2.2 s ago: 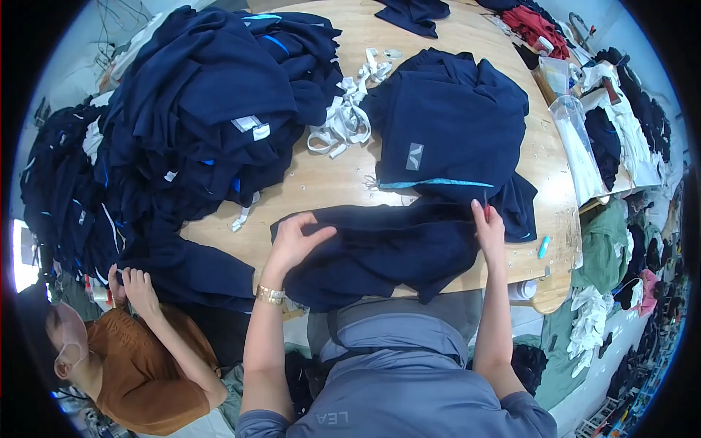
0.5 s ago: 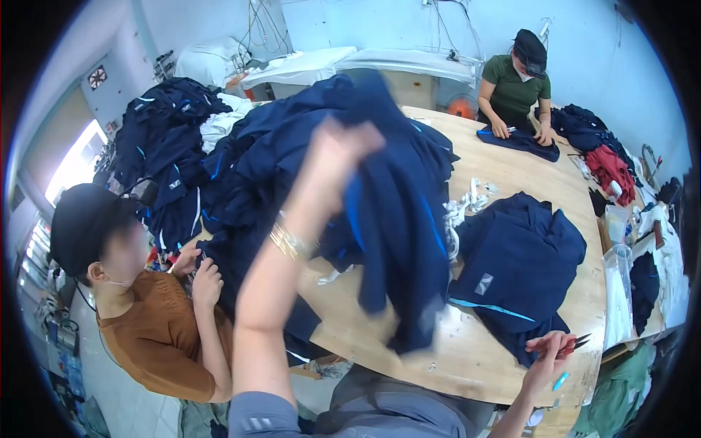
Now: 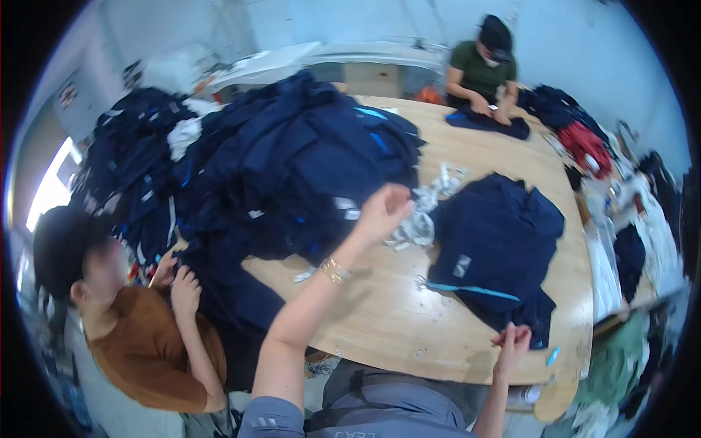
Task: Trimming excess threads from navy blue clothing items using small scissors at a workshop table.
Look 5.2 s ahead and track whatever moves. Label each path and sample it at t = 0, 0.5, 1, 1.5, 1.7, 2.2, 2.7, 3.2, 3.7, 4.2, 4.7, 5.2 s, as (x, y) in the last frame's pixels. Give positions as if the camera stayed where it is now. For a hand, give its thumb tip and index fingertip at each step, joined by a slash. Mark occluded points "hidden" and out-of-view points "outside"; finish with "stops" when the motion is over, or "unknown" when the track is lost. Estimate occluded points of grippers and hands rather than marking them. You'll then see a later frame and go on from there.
navy garment with light turquoise stripes: (495, 246) (515, 252) (400, 313) (398, 320) (395, 319) (397, 321) (410, 298) (421, 296) (416, 295) stops
small red-handled thread snips: (519, 334) (517, 354) (540, 349) (461, 341) (479, 331) (445, 347) (477, 299) (468, 311) (479, 314) (447, 315) (455, 315) (447, 315)
left hand: (407, 206)/(400, 195) (466, 232)/(458, 237) (311, 179)/(318, 170) (358, 343)/(351, 316) (339, 315)/(334, 303) (409, 379)/(403, 384) (415, 302)/(417, 305) (427, 305)/(440, 308) (424, 295)/(435, 292) (422, 302)/(427, 298) stops
right hand: (510, 323)/(513, 332) (510, 341)/(511, 351) (532, 331)/(531, 342) (447, 349)/(464, 343) (464, 333)/(477, 334) (430, 354)/(445, 353) (464, 292)/(471, 299) (453, 305)/(465, 310) (468, 318)/(471, 323) (440, 319)/(456, 323) (444, 318)/(459, 323) (439, 321)/(455, 324)

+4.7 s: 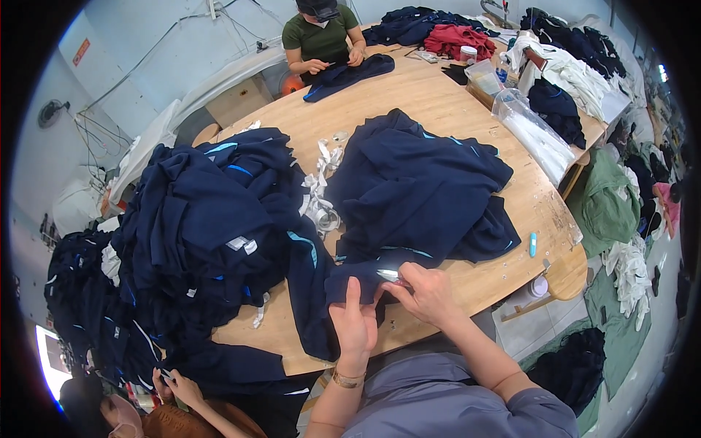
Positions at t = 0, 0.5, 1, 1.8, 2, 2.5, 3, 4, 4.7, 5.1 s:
navy garment with light turquoise stripes: (334, 285) (333, 286) (337, 283) (342, 279) (338, 279) (339, 278) (339, 277) (340, 278) (341, 285) (340, 302)
small red-handled thread snips: (394, 277) (387, 282) (405, 262) (374, 347) (392, 310) (390, 281) (402, 275) (394, 287) (419, 258) (399, 272)
left hand: (349, 281)/(357, 273) (355, 284)/(358, 275) (353, 282)/(360, 282) (353, 282)/(363, 277) (344, 282)/(359, 274) (351, 288)/(366, 278) (347, 284)/(354, 285) (360, 282)/(354, 271) (323, 296)/(336, 280) (307, 323)/(303, 316)
right hand: (385, 287)/(405, 282) (382, 291)/(401, 285) (394, 275)/(405, 274) (376, 340)/(375, 330) (381, 329)/(388, 314) (382, 291)/(401, 283) (391, 287)/(411, 282) (390, 298)/(410, 287) (399, 271)/(413, 267) (392, 292)/(399, 280)

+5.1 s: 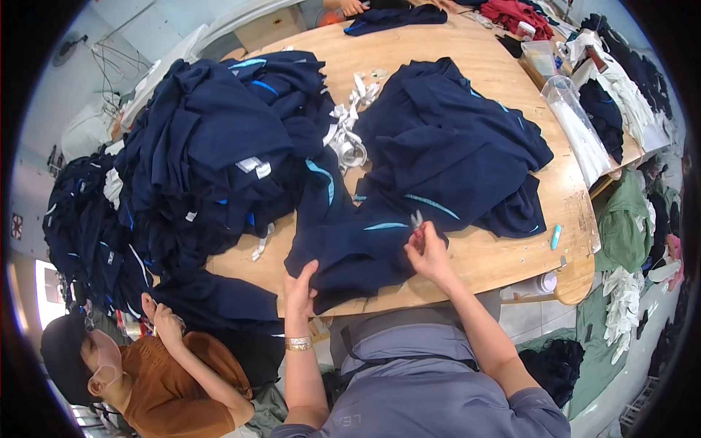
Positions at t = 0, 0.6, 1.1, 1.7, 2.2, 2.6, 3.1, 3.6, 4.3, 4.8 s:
navy garment with light turquoise stripes: (350, 246) (350, 243) (356, 239) (359, 236) (363, 235) (363, 234) (362, 249) (360, 260) (373, 263) (354, 270)
small red-handled thread snips: (418, 227) (431, 230) (410, 246) (427, 232) (394, 256) (402, 244) (447, 222) (442, 222) (457, 204) (383, 230)
left hand: (311, 264)/(307, 255) (371, 260)/(366, 255) (366, 244)/(366, 242) (370, 249)/(357, 232) (361, 245)/(344, 229) (366, 249)/(348, 232) (367, 310)/(372, 295) (384, 206)/(373, 207) (335, 225)/(338, 222) (326, 237)/(325, 233)
right hand: (406, 246)/(417, 236) (416, 245)/(425, 238) (384, 260)/(405, 249) (401, 246)/(418, 243) (389, 268)/(407, 264) (396, 255)/(412, 256) (427, 236)/(445, 231) (430, 242)/(441, 232) (435, 222)/(447, 212) (375, 251)/(385, 231)

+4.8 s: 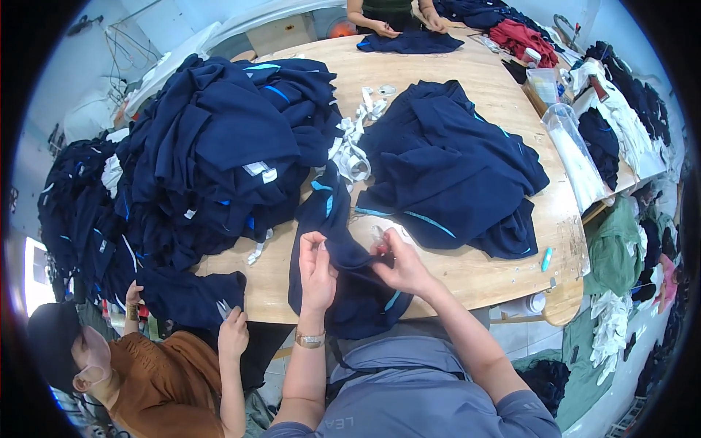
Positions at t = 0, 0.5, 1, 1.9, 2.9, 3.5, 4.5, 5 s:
navy garment with light turquoise stripes: (350, 279) (364, 273) (360, 277) (363, 282) (363, 282) (367, 279) stops
small red-handled thread snips: (381, 243) (461, 210) (422, 238) (403, 264) (402, 260) (435, 223) (400, 259) (420, 225)
left hand: (326, 245)/(326, 241) (355, 252)/(355, 256) (363, 251)/(355, 244) (374, 252)/(369, 244) (367, 245)/(366, 243) (378, 256)/(383, 253) (366, 248)/(382, 250) (378, 258)/(383, 248)
right hand: (372, 262)/(383, 243) (429, 228)/(449, 226) (408, 252)/(428, 243) (399, 280)/(421, 265) (398, 272)/(422, 258) (408, 254)/(428, 241) (396, 270)/(419, 261) (406, 252)/(419, 236)

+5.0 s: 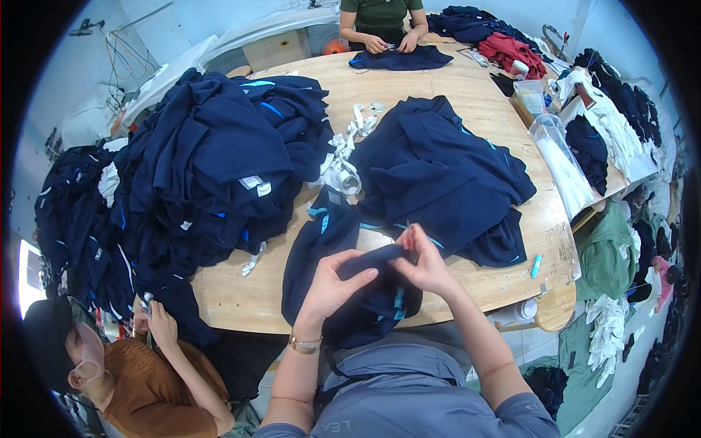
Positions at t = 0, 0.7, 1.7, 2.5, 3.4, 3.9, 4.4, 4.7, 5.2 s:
navy garment with light turquoise stripes: (359, 290) (360, 273) (352, 270) (386, 270) (385, 274) (382, 272) stops
small red-handled thread snips: (409, 237) (469, 240) (492, 241) (507, 247) (432, 277) (464, 262) (419, 278) (409, 281) (424, 274)
left hand: (368, 268)/(373, 258) (400, 305)/(390, 295) (407, 299)/(419, 298) (393, 337)/(389, 322) (405, 307)/(396, 297) (392, 266)/(396, 272) (367, 268)/(379, 280) (371, 269)/(392, 272) (374, 268)/(379, 282)
right hand: (396, 262)/(408, 246) (449, 254)/(459, 246) (471, 262)/(482, 248) (490, 243)/(502, 248) (423, 291)/(434, 280) (434, 276)/(450, 270) (409, 285)/(426, 288) (402, 290)/(424, 291) (414, 282)/(428, 284)

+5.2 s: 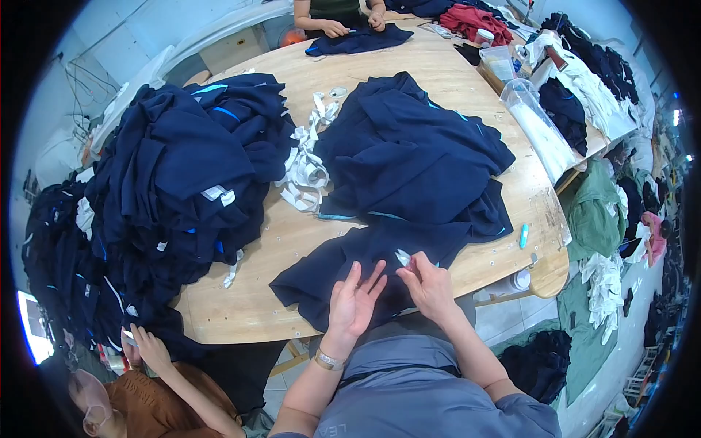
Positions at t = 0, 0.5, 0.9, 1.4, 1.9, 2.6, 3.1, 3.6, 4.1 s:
small red-handled thread snips: (406, 262) (393, 273) (390, 274) (391, 276) (390, 274) (414, 265) (391, 271) (387, 273) (408, 264)
left hand: (353, 263)/(360, 277) (345, 269)/(368, 272) (351, 269)/(369, 275) (346, 274)/(373, 265) (349, 277)/(376, 270) (363, 272)/(373, 273) (353, 270)/(365, 276) (352, 274)/(368, 272) (345, 270)/(364, 278)
right hand: (397, 272)/(412, 271) (386, 283)/(407, 281) (384, 283)/(405, 281) (386, 285)/(403, 281) (384, 284)/(403, 279) (386, 270)/(402, 267) (384, 281)/(402, 277) (384, 282)/(399, 277) (390, 273)/(407, 268)

